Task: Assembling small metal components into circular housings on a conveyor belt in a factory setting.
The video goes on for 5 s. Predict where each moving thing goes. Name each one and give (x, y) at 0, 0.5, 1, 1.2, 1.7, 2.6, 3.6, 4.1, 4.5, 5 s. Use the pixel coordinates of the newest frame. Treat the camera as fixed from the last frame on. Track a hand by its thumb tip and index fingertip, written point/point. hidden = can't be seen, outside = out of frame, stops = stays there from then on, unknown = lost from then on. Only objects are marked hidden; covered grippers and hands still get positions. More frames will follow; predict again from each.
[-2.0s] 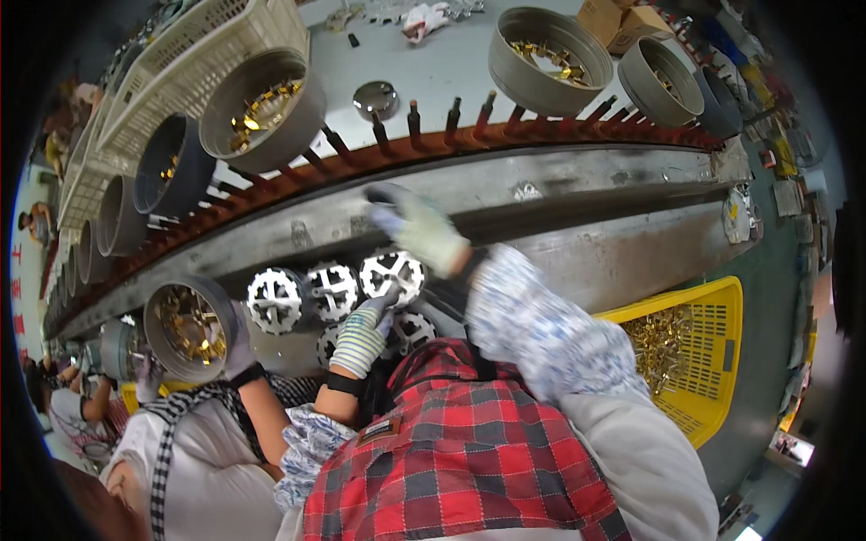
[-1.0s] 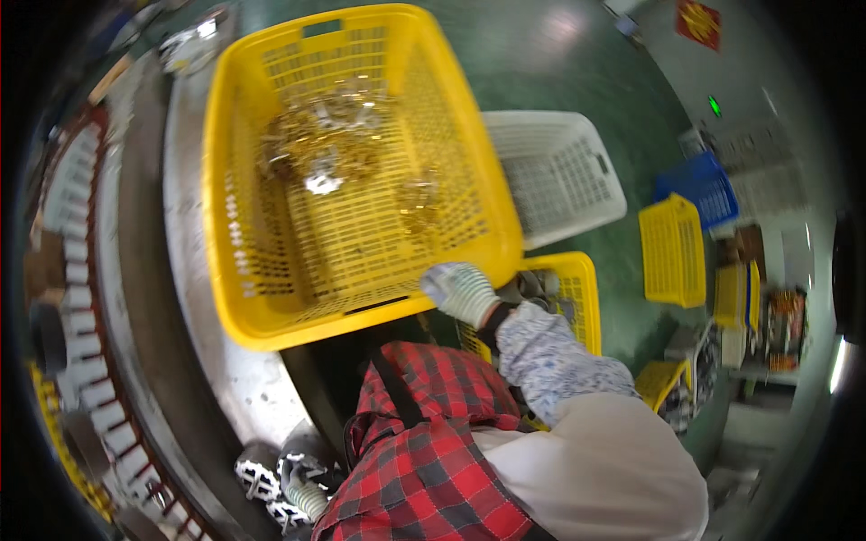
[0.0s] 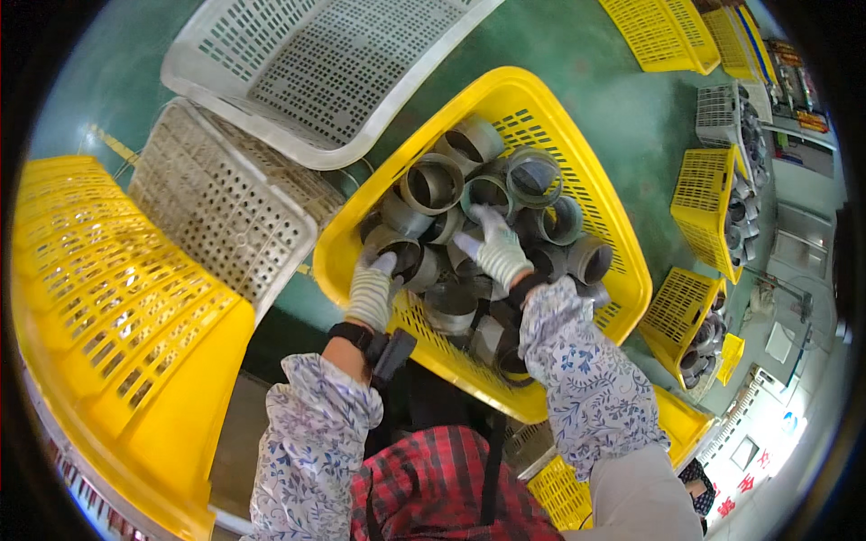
dark blue-gray ring housing: hidden (408, 217) (412, 219) (428, 215) outside outside outside stops
light gray ring housing: hidden hidden (399, 252) (394, 252) (334, 429) outside outside (250, 529) outside outside
gray ring housing: hidden hidden hidden (491, 292) (338, 458) outside (214, 524) stops
gray ring housing: hidden hidden hidden hidden hidden outside (164, 498) (176, 507) stops
left hand: (392, 251)/(388, 244) (400, 214)/(388, 215) (439, 248)/(438, 239) (448, 263)/(448, 251) outside/(439, 531) (291, 539)/(291, 534) (250, 530)/(251, 521) (280, 516)/(269, 512) outside (301, 534)/(297, 527)
right hand: (458, 239)/(477, 206) (457, 194)/(459, 181) (485, 243)/(479, 228) (478, 275)/(473, 260) (562, 457)/(547, 451) outside (149, 470)/(140, 451) (125, 371)/(121, 351) (199, 322)/(204, 321) (142, 324)/(147, 306)

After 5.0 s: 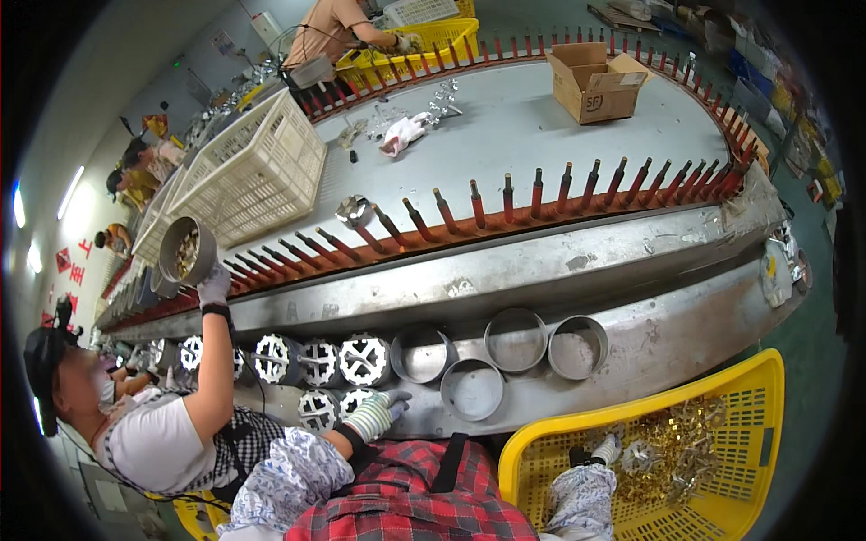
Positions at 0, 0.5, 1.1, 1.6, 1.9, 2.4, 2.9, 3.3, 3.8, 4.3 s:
dark blue-gray ring housing: (422, 354) (422, 354) (386, 362) (394, 360) (395, 360) (394, 360) (342, 358) (450, 329) (498, 142) (324, 163)
spoked metal wheel with gold clips: hidden (610, 440) (413, 364) (427, 365) (427, 365) (414, 363) (409, 359) (476, 343) (521, 144) hidden
left hand: (402, 404)/(409, 396) (404, 365)/(402, 369) (403, 375)/(410, 370) (417, 380)/(412, 363) (417, 381)/(411, 365) (403, 379)/(395, 361) (362, 386)/(372, 378) (367, 385)/(373, 369) (389, 385)/(400, 374) (409, 384)/(419, 376)
right hand: (612, 433)/(612, 438) (628, 444)/(637, 415) (415, 364)/(422, 360) (414, 362)/(422, 359) (415, 359)/(422, 357) (403, 361)/(407, 349) (428, 355)/(427, 344) (473, 357)/(472, 335) (490, 199)/(493, 186) (393, 200)/(394, 186)

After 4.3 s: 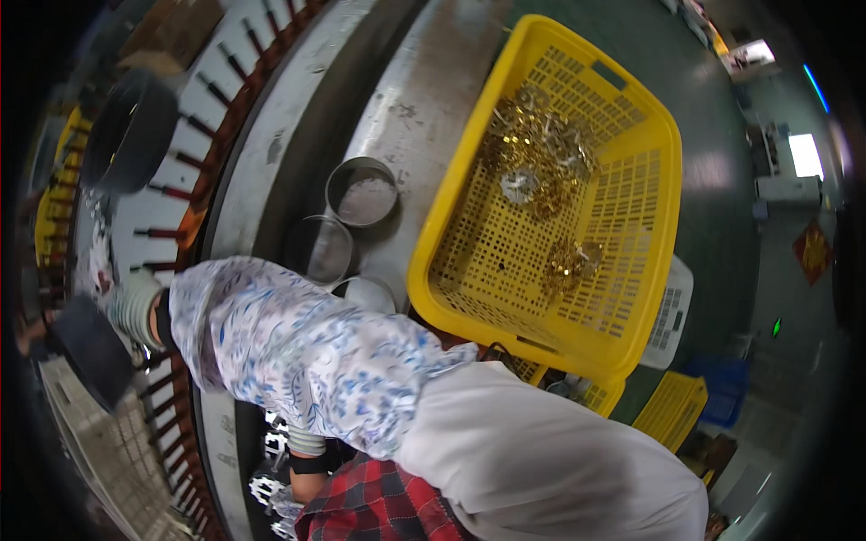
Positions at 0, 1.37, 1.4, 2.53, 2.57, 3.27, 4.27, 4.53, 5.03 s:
light gray ring housing: (363, 298) (316, 293) (315, 293) (310, 291) (312, 290) (314, 294) (319, 299) (305, 297) (173, 370)
spoked metal wheel with gold clips: (574, 264) (574, 264) (572, 265) (285, 296) (286, 296) (293, 297) (307, 299) (284, 302) (136, 402)
left hand: (328, 373)/(325, 359) (326, 340)/(322, 331) (325, 342)/(321, 332) (319, 317)/(300, 313) (324, 317)/(303, 313) (324, 319)/(304, 311) (319, 321)/(301, 320) (300, 336)/(297, 326) (213, 376)/(211, 352)
right hand: (145, 298)/(136, 288) (594, 267)/(589, 252) (593, 266)/(588, 253) (311, 295)/(307, 284) (312, 295)/(309, 284) (310, 302)/(310, 292) (323, 311)/(317, 299) (303, 301)/(308, 289) (203, 374)/(226, 383)

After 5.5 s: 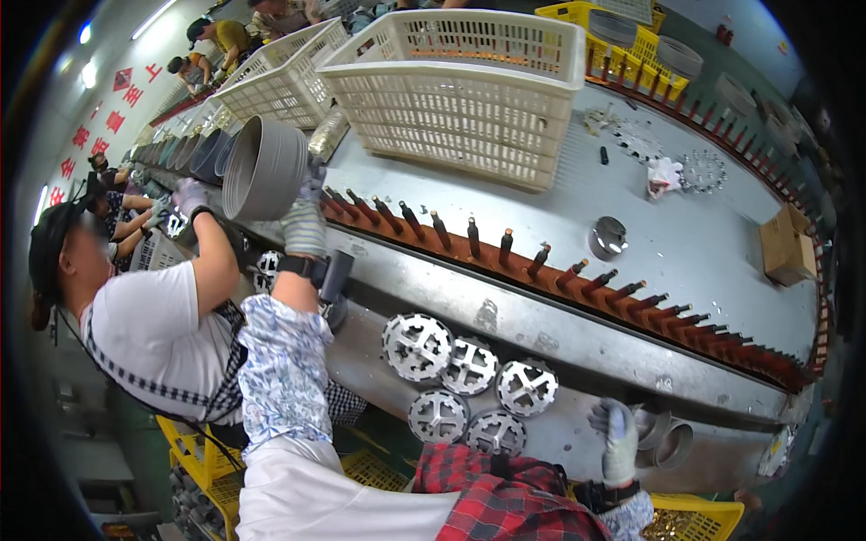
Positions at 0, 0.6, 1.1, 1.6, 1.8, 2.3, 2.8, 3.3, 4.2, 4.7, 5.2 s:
gray ring housing: (647, 426) (647, 426) (647, 426) (647, 426) (647, 426) (642, 407) (617, 404) (614, 401) (646, 431) (549, 335) (454, 148)
spoked metal wheel with gold clips: hidden hidden hidden (563, 517) (563, 517) (560, 519) (649, 438) (609, 401) (645, 428) (551, 326) (447, 141)
left hand: (326, 197)/(320, 171) (331, 198)/(332, 192) (441, 184)/(446, 171) (501, 282)/(503, 264) (565, 402)/(576, 388) (611, 425)/(618, 421) (588, 396)/(583, 383) (587, 409)/(585, 386) (595, 415)/(604, 389) (526, 326)/(519, 294) (464, 199)/(466, 193)
right hand: (618, 408)/(603, 404) (602, 429)/(600, 420) (604, 436)/(599, 430) outside outside (565, 518)/(564, 519) (645, 451)/(653, 449) (611, 401)/(620, 400) (660, 416)/(645, 402) (594, 378)/(563, 372) (640, 422)/(619, 422)

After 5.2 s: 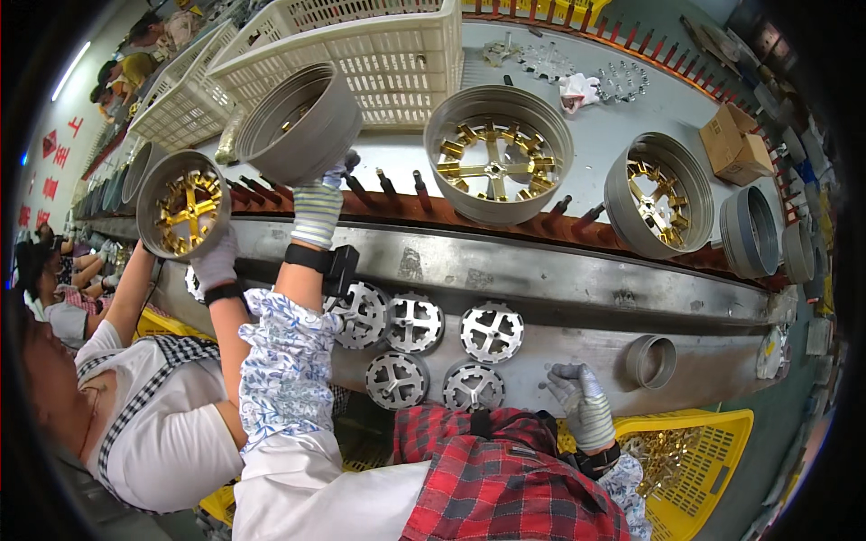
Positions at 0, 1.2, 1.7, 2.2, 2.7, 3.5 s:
gray ring housing: (651, 361) (661, 353) (601, 342) (612, 340) (605, 340) (597, 343)
spoked metal wheel with gold clips: hidden (621, 448) (624, 437) (611, 349) (594, 344) (586, 348)
left hand: (327, 173)/(329, 166) (617, 355)/(636, 350) (559, 348)/(566, 348) (586, 346)/(574, 321) (583, 345)/(581, 319) (579, 347)/(566, 329)
right hand: (587, 368)/(563, 370) (625, 447)/(628, 451) (639, 446)/(636, 447) (617, 354)/(630, 355) (599, 338)/(608, 339) (601, 341)/(603, 343)

